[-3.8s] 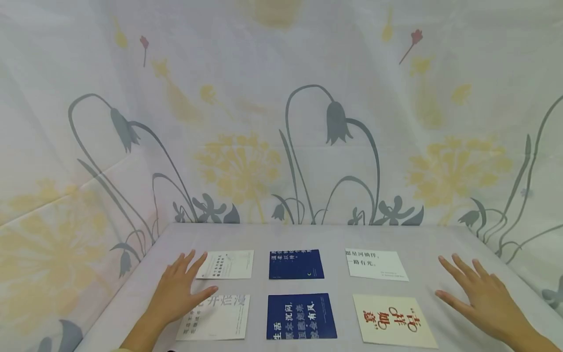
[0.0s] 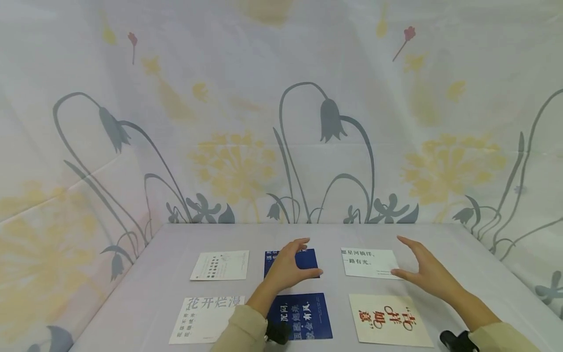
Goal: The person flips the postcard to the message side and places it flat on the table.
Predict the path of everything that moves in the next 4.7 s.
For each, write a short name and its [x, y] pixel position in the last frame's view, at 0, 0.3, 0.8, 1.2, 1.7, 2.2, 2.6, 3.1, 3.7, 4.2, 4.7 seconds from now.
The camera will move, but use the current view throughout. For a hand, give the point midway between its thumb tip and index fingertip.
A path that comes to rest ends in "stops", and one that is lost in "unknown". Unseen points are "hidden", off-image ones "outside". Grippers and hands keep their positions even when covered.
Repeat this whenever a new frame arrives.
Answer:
left hand: [318, 254] [326, 252] [338, 252] [347, 256] [355, 255] [357, 261] [354, 264] [353, 262] [352, 263] [352, 262] [352, 253]
right hand: [396, 253] [394, 251] [391, 250] [388, 251] [385, 254] [385, 262] [385, 266] [386, 271] [386, 269] [391, 263] [394, 259]

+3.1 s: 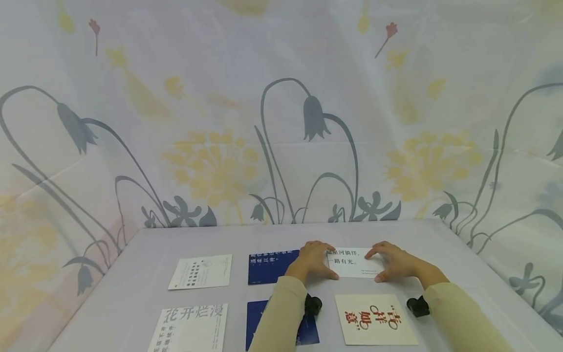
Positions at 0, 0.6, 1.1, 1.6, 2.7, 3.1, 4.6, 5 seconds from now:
white postcard with two lines of dark text: [355, 262] [355, 262] [357, 260] [357, 257] [357, 246] [355, 243] [357, 245] [356, 247]
left hand: [338, 262] [338, 263] [338, 261] [337, 253] [332, 245] stops
right hand: [372, 269] [371, 267] [376, 262] [379, 257] [385, 244] stops

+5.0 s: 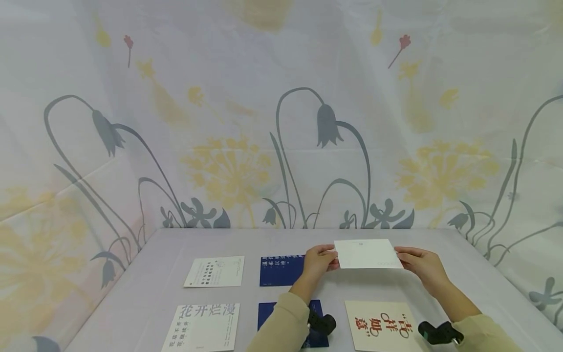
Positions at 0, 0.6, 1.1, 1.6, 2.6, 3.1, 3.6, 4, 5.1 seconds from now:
white postcard with two lines of dark text: [367, 253] [367, 260] [368, 266] [367, 268] stops
left hand: [339, 250] [340, 257] [341, 265] [341, 268] [342, 268] [344, 273] [347, 281] [351, 292] [363, 330]
right hand: [397, 251] [397, 257] [396, 264] [393, 267] [398, 265] [399, 270] [400, 277] [398, 285] [401, 330]

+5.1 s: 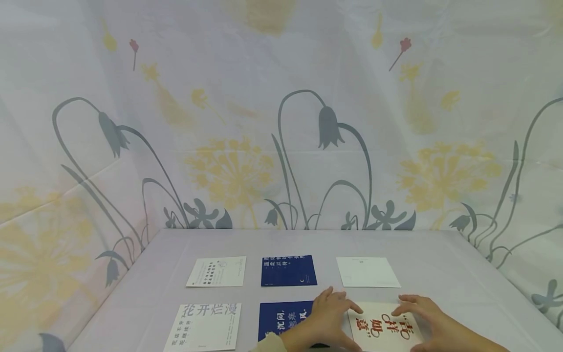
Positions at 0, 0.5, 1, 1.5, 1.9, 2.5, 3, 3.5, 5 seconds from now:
cream postcard with red calligraphy: [386, 328] [386, 326] [386, 324] [386, 316] [385, 307] [386, 299] [385, 298] [388, 297] [387, 308]
left hand: [363, 330] [362, 331] [362, 327] [359, 312] [356, 299] stops
right hand: [402, 331] [404, 334] [402, 329] [405, 310] [412, 295] [418, 297] [418, 295] [421, 292] [415, 299]

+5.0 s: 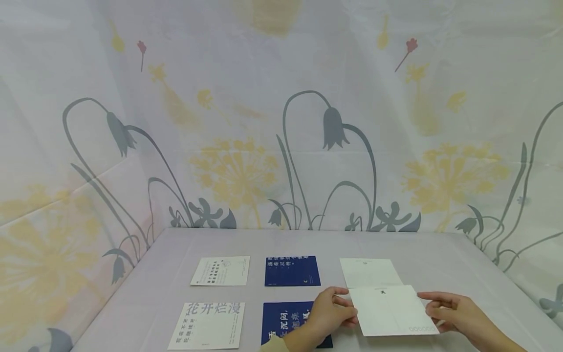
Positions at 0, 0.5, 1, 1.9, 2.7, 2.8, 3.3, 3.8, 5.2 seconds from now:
cream postcard with red calligraphy: [391, 310] [393, 319] [393, 323] [392, 331] stops
left hand: [356, 300] [357, 307] [360, 314] [361, 315] [342, 298] [338, 296] [322, 288] [303, 279] [275, 269]
right hand: [420, 301] [423, 311] [421, 315] [422, 315] [396, 296] [391, 294] [369, 285] [347, 280] [313, 264]

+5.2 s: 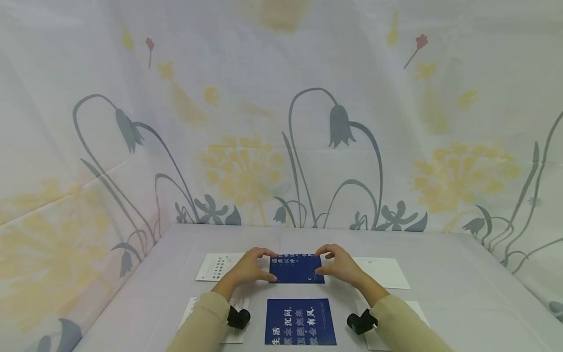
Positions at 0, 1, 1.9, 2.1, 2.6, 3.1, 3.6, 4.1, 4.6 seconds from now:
navy postcard with small crescent moon: [296, 269] [296, 269] [297, 265] [297, 264] [296, 260] [295, 255] stops
left hand: [279, 266] [278, 272] [278, 267] [277, 263] [272, 256] stops
right hand: [317, 262] [316, 275] [319, 265] [321, 262] [324, 258] [325, 254] stops

